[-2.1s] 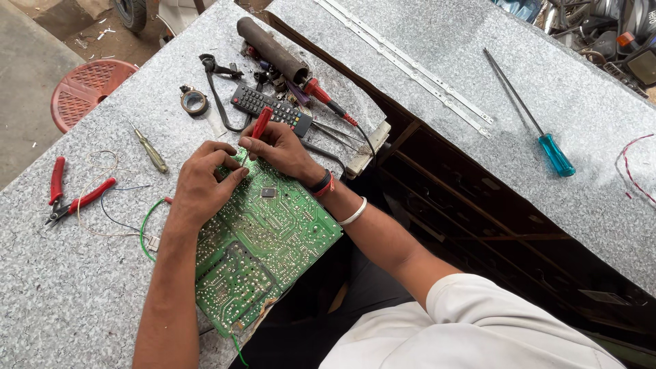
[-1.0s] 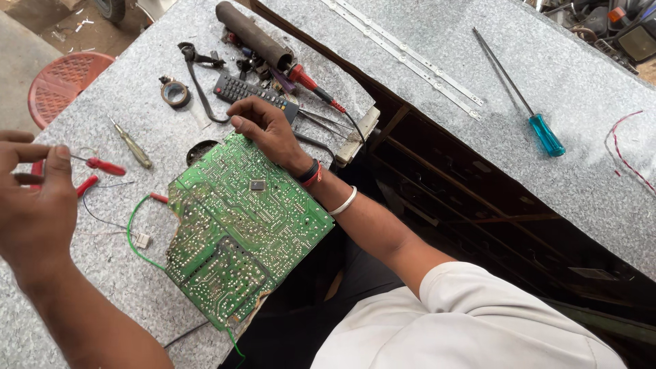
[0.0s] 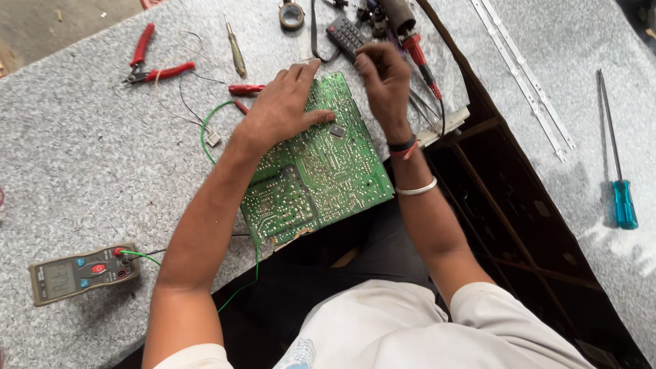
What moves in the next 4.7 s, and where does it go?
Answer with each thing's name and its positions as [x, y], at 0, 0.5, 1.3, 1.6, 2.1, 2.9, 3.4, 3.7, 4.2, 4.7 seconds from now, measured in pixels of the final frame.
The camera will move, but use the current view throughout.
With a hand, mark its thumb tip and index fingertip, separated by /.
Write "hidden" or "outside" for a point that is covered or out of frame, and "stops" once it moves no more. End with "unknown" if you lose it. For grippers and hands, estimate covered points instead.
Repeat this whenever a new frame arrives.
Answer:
green circuit board: [313, 164] [313, 164] [309, 159] [310, 160] [307, 175] [307, 176] [296, 175] [294, 172] [310, 173] [313, 170]
small red-handled screwdriver: [247, 90] [247, 90] [256, 91] [253, 91] [324, 92] [329, 106] [384, 86] [386, 84] [388, 81] [379, 81]
left hand: [334, 120]/[313, 61] [331, 124]/[317, 72] [248, 99]/[258, 85] [241, 97]/[248, 90] [322, 92]/[311, 54] [334, 94]/[322, 57] [334, 101]/[331, 78] [331, 102]/[329, 88] [334, 101]/[332, 93] [339, 99]/[336, 91]
right hand: [360, 57]/[361, 51] [383, 98]/[388, 89] [355, 67]/[352, 60] [346, 69]/[343, 63] [334, 79]/[345, 41] [330, 94]/[327, 80] [358, 74]/[337, 72] [366, 71]/[336, 79] [372, 70]/[338, 81] [376, 70]/[339, 77]

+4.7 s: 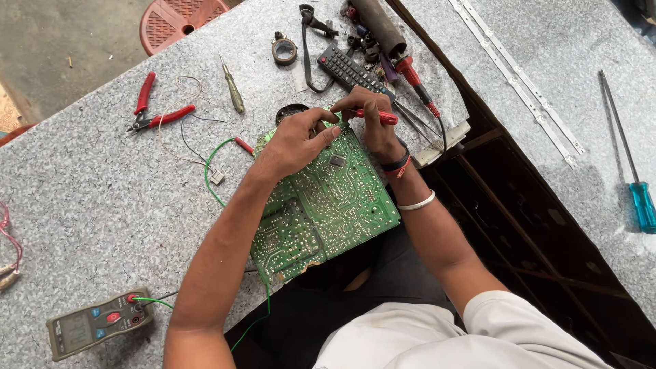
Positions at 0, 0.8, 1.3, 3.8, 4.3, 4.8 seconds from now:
green circuit board: [318, 200] [322, 196] [328, 194] [280, 190] [285, 186] [287, 198]
small red-handled screwdriver: [375, 116] [376, 116] [371, 114] [243, 117] [247, 123] [261, 139]
right hand: [372, 103]/[336, 109] [374, 101]/[346, 120] [370, 95]/[345, 117] [240, 129]/[249, 135] [249, 140]/[250, 139] [260, 122]/[268, 126]

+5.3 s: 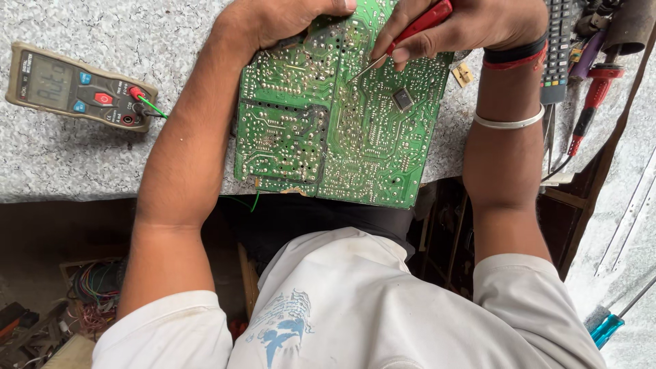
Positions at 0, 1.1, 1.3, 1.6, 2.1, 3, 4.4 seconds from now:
small red-handled screwdriver: [408, 35] [405, 45] [408, 39] [407, 44] [410, 46] [416, 42] outside
left hand: [350, 2]/[344, 12] [349, 4]/[343, 15] [347, 5]/[341, 15] [345, 7]/[340, 16] [347, 5]/[339, 15] [351, 4]/[356, 5] [352, 5]/[356, 13]
right hand: [390, 62]/[372, 52] [394, 73]/[374, 63] [395, 64]/[376, 59] [397, 72]/[376, 64] [398, 76]/[377, 63] [400, 71]/[381, 59] outside

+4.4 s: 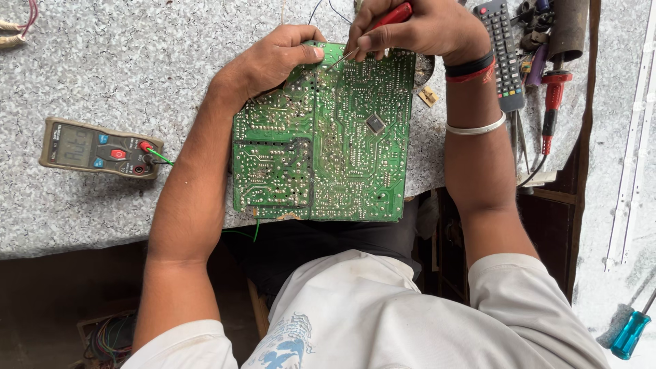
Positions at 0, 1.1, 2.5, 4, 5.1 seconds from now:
left hand: [322, 53]/[327, 59] [320, 54]/[326, 60] [318, 67]/[324, 62] [317, 82]/[325, 57] [309, 67]/[331, 55]
right hand: [358, 44]/[353, 42] [354, 33]/[352, 34] [359, 47]/[347, 43] [353, 60]/[341, 53] [357, 51]/[348, 49]

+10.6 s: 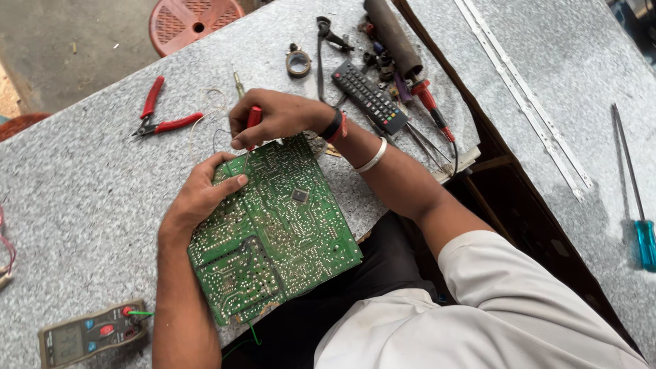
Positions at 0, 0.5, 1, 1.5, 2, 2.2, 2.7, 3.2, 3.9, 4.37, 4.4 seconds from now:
right hand: [235, 147]/[244, 144] [232, 148]/[242, 145] [232, 156]/[240, 150] [231, 160]/[242, 152] [238, 151]/[243, 144] stops

